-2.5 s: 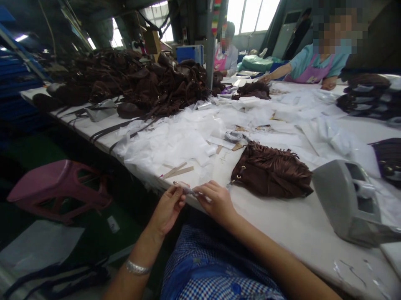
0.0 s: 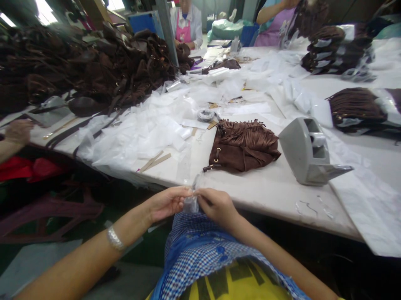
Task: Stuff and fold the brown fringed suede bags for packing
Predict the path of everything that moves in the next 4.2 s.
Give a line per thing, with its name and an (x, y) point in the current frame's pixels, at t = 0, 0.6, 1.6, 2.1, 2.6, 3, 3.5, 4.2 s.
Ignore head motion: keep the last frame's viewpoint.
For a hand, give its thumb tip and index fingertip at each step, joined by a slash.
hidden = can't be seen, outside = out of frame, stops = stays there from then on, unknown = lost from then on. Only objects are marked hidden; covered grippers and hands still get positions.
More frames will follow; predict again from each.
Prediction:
plastic-wrapped bag strap: (191, 201) (189, 197) (187, 198) (202, 196) (248, 173) (260, 164) (254, 158) (233, 180)
left hand: (193, 194)/(192, 194) (185, 194)/(190, 190) (188, 203)/(188, 198) (203, 199)/(202, 194) (254, 166)/(259, 161) (266, 159)/(260, 152) (252, 165)/(253, 157) (237, 182)/(239, 173)
right hand: (199, 198)/(193, 198) (195, 193)/(197, 189) (194, 195)/(192, 203) (208, 198)/(207, 199) (264, 174)/(250, 167) (276, 162)/(269, 151) (272, 165)/(257, 156) (244, 181)/(237, 172)

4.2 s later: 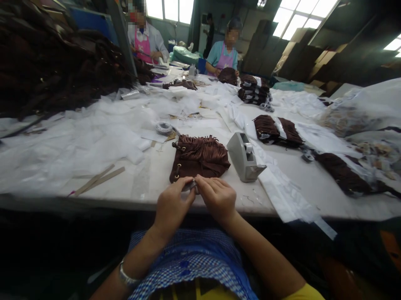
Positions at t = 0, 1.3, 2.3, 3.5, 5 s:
plastic-wrapped bag strap: (190, 187) (173, 202) (157, 197) (150, 195) (159, 186)
thin cardboard strip: (94, 179) (94, 179) (94, 179) (149, 137) hidden
left hand: (194, 187)/(195, 179) (169, 208)/(170, 205) (153, 205)/(157, 205) (153, 197)/(154, 195) (156, 193)/(159, 194)
right hand: (200, 186)/(194, 178) (176, 206)/(177, 212) (154, 151)/(152, 151) (157, 147)/(160, 153) (161, 194)/(157, 201)

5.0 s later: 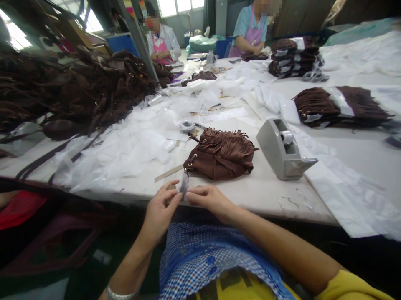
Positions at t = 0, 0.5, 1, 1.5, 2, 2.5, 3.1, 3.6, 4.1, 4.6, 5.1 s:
plastic-wrapped bag strap: (184, 187) (183, 184) (179, 188) (179, 194) (179, 194) (179, 195) (179, 191) (182, 191) (183, 188) (188, 183) (187, 185)
thin cardboard strip: hidden (181, 194) (182, 200) (177, 203) (173, 201) (174, 203) (174, 198) hidden hidden hidden hidden
left hand: (182, 193)/(186, 194) (180, 192)/(174, 181) (179, 195)/(173, 189) (178, 200)/(172, 193) (177, 200)/(173, 194) (176, 200)/(174, 193) (177, 202)/(174, 192) (177, 199)/(178, 196) (178, 195)/(181, 189) (184, 204)/(183, 182) (183, 193)/(184, 186)
right hand: (186, 195)/(184, 201) (185, 194)/(183, 196) (193, 187)/(185, 198) (181, 201)/(180, 200) (181, 199)/(185, 200) (180, 197)/(181, 198) (181, 196)/(186, 196) (183, 200)/(185, 201) (182, 195)/(185, 198) (187, 192)/(186, 192) (189, 194)/(189, 192)

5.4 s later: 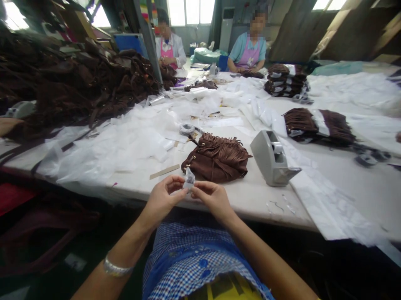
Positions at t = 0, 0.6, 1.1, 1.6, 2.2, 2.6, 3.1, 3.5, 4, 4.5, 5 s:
right hand: (191, 189)/(190, 187) (288, 157)/(283, 163) (299, 173)/(294, 175) (234, 192)/(231, 195) (190, 189)/(195, 200) (201, 191)/(196, 193) (192, 191)/(195, 202) (195, 195)/(193, 202) (196, 195)/(194, 197) (195, 195)/(195, 186) (192, 194)/(194, 181)

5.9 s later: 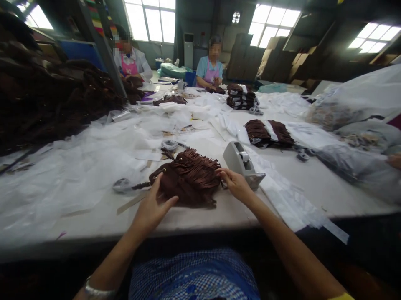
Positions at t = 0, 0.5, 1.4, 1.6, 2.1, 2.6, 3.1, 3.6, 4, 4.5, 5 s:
brown fringed suede bag: (188, 178) (187, 166) (188, 185) (190, 187) (185, 188) stops
left hand: (175, 194)/(162, 173) (177, 177)/(168, 161) (177, 207)/(156, 181) (182, 203)/(172, 183) (171, 200)/(172, 190) (168, 202)/(152, 192) (168, 203)/(159, 193) (155, 205)/(155, 197) (158, 208)/(160, 189) (175, 200)/(182, 195) (172, 197)/(179, 192)
right hand: (222, 174)/(216, 171) (212, 179)/(214, 171) (214, 193)/(214, 181) (214, 197)/(212, 189) (213, 197)/(212, 189) (211, 197)/(209, 189) (219, 194)/(212, 196) (219, 195)/(214, 188) (221, 200)/(217, 182) (203, 195)/(194, 192) (194, 233)/(185, 217)

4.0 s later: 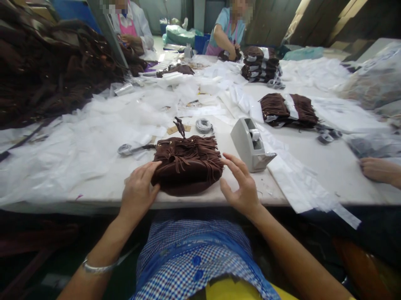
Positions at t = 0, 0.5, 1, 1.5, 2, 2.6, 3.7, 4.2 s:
brown fringed suede bag: (188, 164) (186, 162) (187, 164) (185, 162) (185, 162) (184, 158) (187, 162) (184, 173)
left hand: (160, 181)/(161, 164) (177, 175)/(184, 171) (174, 173)/(181, 168) (188, 184)/(193, 181) (181, 197)/(193, 184) (200, 177)/(208, 166) (171, 157)/(173, 145) (186, 195)/(190, 175)
right hand: (222, 177)/(220, 158) (205, 172)/(195, 168) (194, 205)/(186, 191) (188, 214)/(186, 189) (220, 187)/(215, 183) (192, 196)/(184, 185) (195, 198)/(184, 183) (194, 210)/(191, 210)

